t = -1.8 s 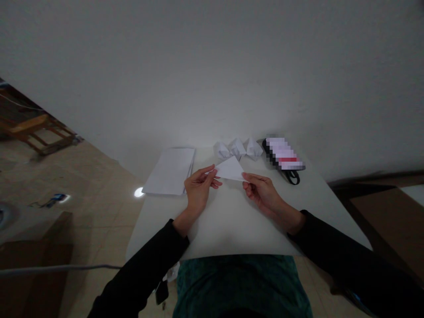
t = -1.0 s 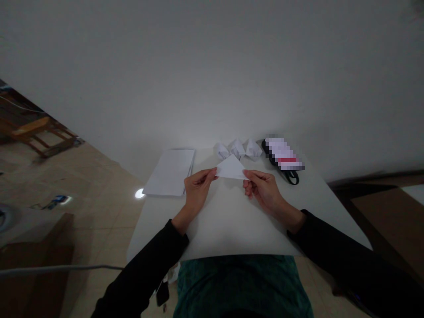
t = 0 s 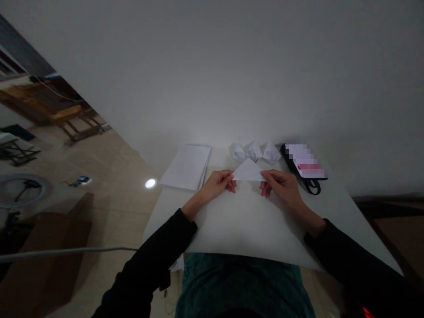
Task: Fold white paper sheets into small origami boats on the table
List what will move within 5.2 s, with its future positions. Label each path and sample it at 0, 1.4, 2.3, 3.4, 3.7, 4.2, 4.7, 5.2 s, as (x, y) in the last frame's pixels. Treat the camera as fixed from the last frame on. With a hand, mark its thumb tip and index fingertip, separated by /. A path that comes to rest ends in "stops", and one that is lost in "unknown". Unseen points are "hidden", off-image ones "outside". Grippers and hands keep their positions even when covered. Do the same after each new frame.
folded white paper sheet: (248, 171) (235, 179) (241, 184) (249, 179) (245, 174) (247, 181) (246, 181) (250, 193)
left hand: (238, 176)/(236, 185) (249, 190)/(239, 166) (252, 195)/(246, 170) (244, 188)/(245, 167) (229, 171)/(228, 173) (245, 182)/(241, 179) (242, 180)/(239, 170) (246, 185)/(248, 179)
right hand: (262, 174)/(260, 181) (252, 182)/(253, 179) (250, 193)/(250, 182) (256, 186)/(251, 173) (257, 190)/(251, 168) (260, 183)/(259, 170) (258, 179)/(256, 173) (256, 181)/(253, 182)

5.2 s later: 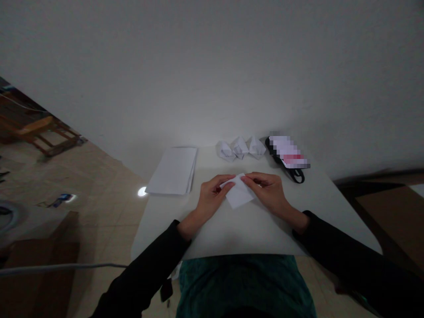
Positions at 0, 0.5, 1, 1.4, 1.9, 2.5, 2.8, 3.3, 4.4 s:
folded white paper sheet: (238, 192) (244, 201) (235, 182) (233, 183) (238, 180) (231, 195) (228, 193) (229, 194) (232, 197)
left hand: (233, 184)/(235, 178) (241, 193)/(240, 192) (227, 180)/(224, 174) (227, 177)/(230, 178) (230, 180)/(231, 170) (224, 205)/(225, 195) (223, 205)/(224, 199) (223, 190)/(221, 195) (227, 193)/(227, 187)
right hand: (242, 179)/(240, 180) (242, 183)/(244, 189) (238, 183)/(234, 188) (239, 180)/(240, 189) (244, 176)/(241, 170) (239, 207)/(231, 189) (238, 200)/(232, 193) (235, 187)/(240, 190) (233, 187)/(239, 192)

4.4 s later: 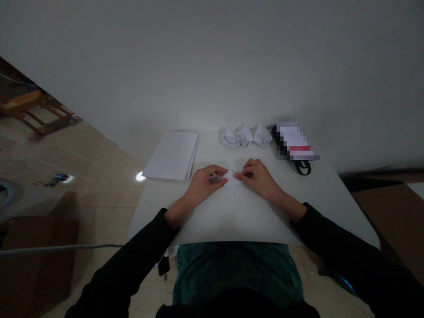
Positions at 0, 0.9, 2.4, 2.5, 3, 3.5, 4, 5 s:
folded white paper sheet: (233, 185) (234, 185) (231, 182) (232, 183) (231, 183) (230, 184) (230, 185) (241, 166)
left hand: (228, 181)/(228, 174) (230, 185)/(233, 180) (231, 202)/(236, 188) (231, 203)/(236, 189) (227, 202)/(233, 188) (217, 197)/(221, 186) (229, 194)/(226, 183) (232, 158)/(231, 156)
right hand: (234, 176)/(239, 181) (235, 173)/(240, 180) (237, 194)/(230, 189) (237, 195)/(229, 189) (238, 194)/(229, 188) (239, 194)/(230, 187) (239, 190)/(232, 190) (242, 159)/(242, 154)

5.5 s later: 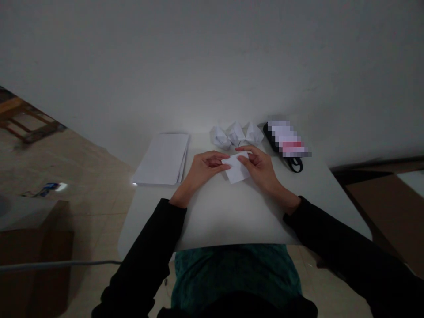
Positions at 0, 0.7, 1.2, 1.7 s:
right hand: (237, 158)/(235, 151) (237, 160)/(238, 154) (239, 156)/(249, 161) (238, 159)/(242, 154)

